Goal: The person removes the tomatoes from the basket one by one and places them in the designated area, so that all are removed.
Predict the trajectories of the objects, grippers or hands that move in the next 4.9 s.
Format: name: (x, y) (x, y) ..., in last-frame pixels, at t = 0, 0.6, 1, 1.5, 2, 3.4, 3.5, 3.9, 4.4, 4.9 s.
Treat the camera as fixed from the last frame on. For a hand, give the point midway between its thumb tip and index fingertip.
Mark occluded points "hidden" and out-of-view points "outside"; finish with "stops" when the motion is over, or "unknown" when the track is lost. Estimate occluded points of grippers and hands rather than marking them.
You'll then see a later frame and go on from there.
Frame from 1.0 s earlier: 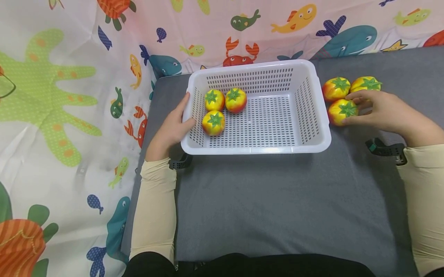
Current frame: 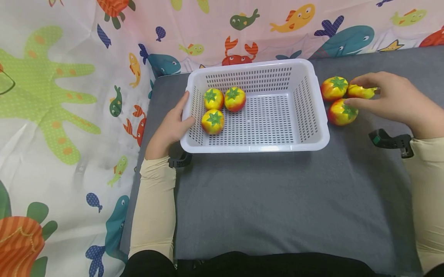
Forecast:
right hand: (348, 96) (334, 80) (319, 76) (299, 76) (278, 78) (241, 86) (240, 87) (237, 93) (233, 98) (235, 103)

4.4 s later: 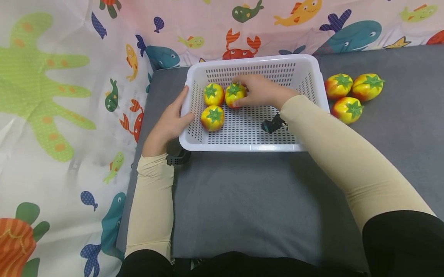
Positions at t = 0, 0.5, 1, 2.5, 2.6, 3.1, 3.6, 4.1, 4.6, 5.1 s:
yellow-red toy tomato: (235, 95) (237, 99) (240, 105) (249, 102) (248, 102) (249, 101) (259, 93) (276, 88) (300, 83) (323, 79)
right hand: (234, 94) (237, 99) (239, 104) (248, 103) (247, 103) (249, 101) (258, 93) (274, 86) (301, 81) (325, 78)

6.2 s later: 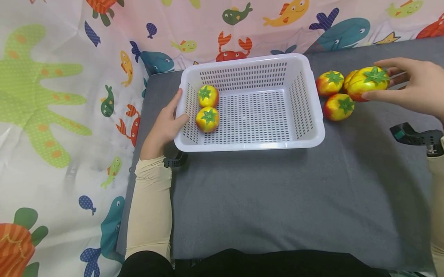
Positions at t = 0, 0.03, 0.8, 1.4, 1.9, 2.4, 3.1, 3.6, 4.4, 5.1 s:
yellow-red toy tomato: (368, 84) (369, 84) (376, 100) (369, 106) (367, 106) (362, 109) stops
right hand: (371, 79) (372, 79) (379, 95) (371, 103) (372, 99) (381, 87) (352, 74) (317, 73) (267, 78) (228, 93)

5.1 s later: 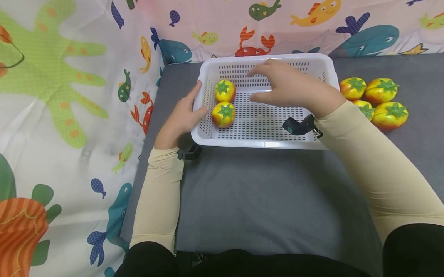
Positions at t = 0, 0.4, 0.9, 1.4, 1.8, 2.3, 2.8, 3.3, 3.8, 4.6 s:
yellow-red toy tomato: (223, 115) (223, 115) (223, 115) (223, 115) (223, 116) (222, 120) (223, 121) (225, 119) (230, 117) (249, 112)
right hand: (250, 89) (236, 92) (226, 100) (226, 108) (225, 114) (224, 121) (224, 121) (226, 119) (230, 117) (251, 113)

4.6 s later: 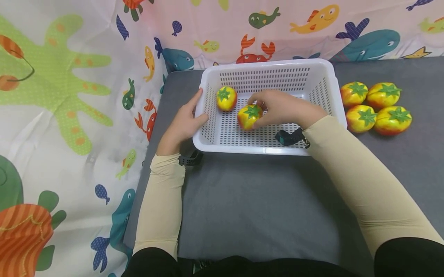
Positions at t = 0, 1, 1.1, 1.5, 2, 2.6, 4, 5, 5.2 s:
yellow-red toy tomato: (250, 117) (269, 110) (274, 110) (295, 105) (331, 99) (373, 99) (373, 146) (366, 147) (366, 147)
right hand: (251, 118) (269, 112) (274, 111) (293, 104) (331, 100) (375, 102) (367, 147) (373, 147) (383, 143)

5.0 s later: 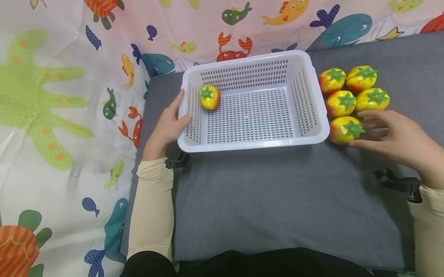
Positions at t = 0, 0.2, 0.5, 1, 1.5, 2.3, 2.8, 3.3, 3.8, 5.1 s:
right hand: (354, 132) (362, 128) (365, 112) (342, 96) (311, 85) (266, 79) (242, 84) (226, 89) (214, 92) (206, 103)

